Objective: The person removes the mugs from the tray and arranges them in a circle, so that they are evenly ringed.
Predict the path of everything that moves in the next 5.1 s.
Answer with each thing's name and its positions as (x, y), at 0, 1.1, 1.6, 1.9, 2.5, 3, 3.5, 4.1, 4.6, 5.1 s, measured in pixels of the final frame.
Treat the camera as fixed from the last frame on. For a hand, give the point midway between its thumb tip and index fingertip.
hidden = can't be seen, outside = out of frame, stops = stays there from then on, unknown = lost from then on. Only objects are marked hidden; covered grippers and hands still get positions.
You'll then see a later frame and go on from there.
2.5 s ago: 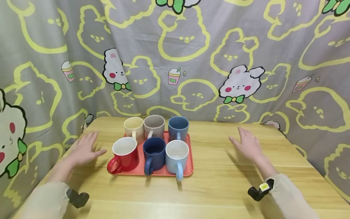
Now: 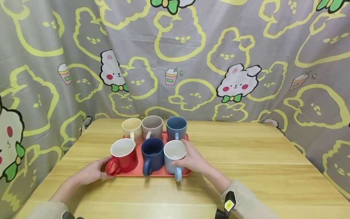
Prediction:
light blue mug with white interior: (175, 157) (176, 157) (186, 153) (204, 146) (226, 140) (227, 137) (228, 134) stops
right hand: (175, 153) (176, 153) (186, 148) (206, 141) (229, 135) (230, 132) (231, 130) (235, 126) (225, 121) (193, 130)

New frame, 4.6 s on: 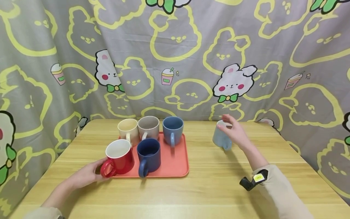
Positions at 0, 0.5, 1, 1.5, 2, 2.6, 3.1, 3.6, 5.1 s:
navy blue mug: (149, 155) (149, 155) (149, 155) (149, 155) (149, 155) (148, 155) (153, 156) (172, 151) (208, 142)
right hand: (221, 121) (190, 130) (159, 145) (150, 149) (147, 151) (148, 151) (153, 151) (172, 145) (210, 138)

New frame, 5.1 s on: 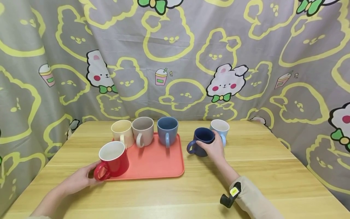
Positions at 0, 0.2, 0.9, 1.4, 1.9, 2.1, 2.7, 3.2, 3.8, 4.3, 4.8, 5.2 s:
right hand: (204, 137) (206, 136) (207, 135) (208, 134) (206, 131) (191, 133) (144, 148) (122, 155) (109, 154) (109, 154) (109, 155) (116, 153)

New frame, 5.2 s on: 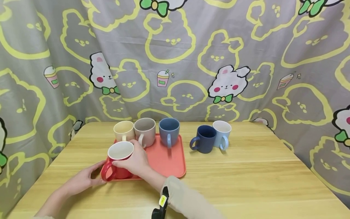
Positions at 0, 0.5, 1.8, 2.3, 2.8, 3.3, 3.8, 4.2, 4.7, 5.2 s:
red mug with white interior: (121, 160) (137, 160) (224, 158) (241, 154) (243, 149) (240, 146) (239, 143) stops
right hand: (119, 153) (136, 153) (226, 151) (245, 148) (247, 143) (245, 140) (244, 138) (244, 138) (250, 135) (234, 123)

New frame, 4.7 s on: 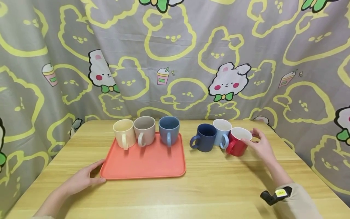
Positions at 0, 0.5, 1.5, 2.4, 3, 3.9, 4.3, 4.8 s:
slate blue mug: (169, 130) (169, 130) (169, 130) (169, 131) (170, 135) (188, 146) (200, 151) (204, 153)
right hand: (250, 134) (235, 121) (176, 138) (170, 140) (177, 142) (201, 155) (213, 162) (214, 166)

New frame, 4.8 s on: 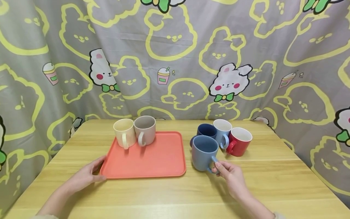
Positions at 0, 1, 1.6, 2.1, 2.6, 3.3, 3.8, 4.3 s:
right hand: (215, 166) (216, 166) (221, 161) (209, 143) (161, 143) (139, 140) (141, 140) (151, 139)

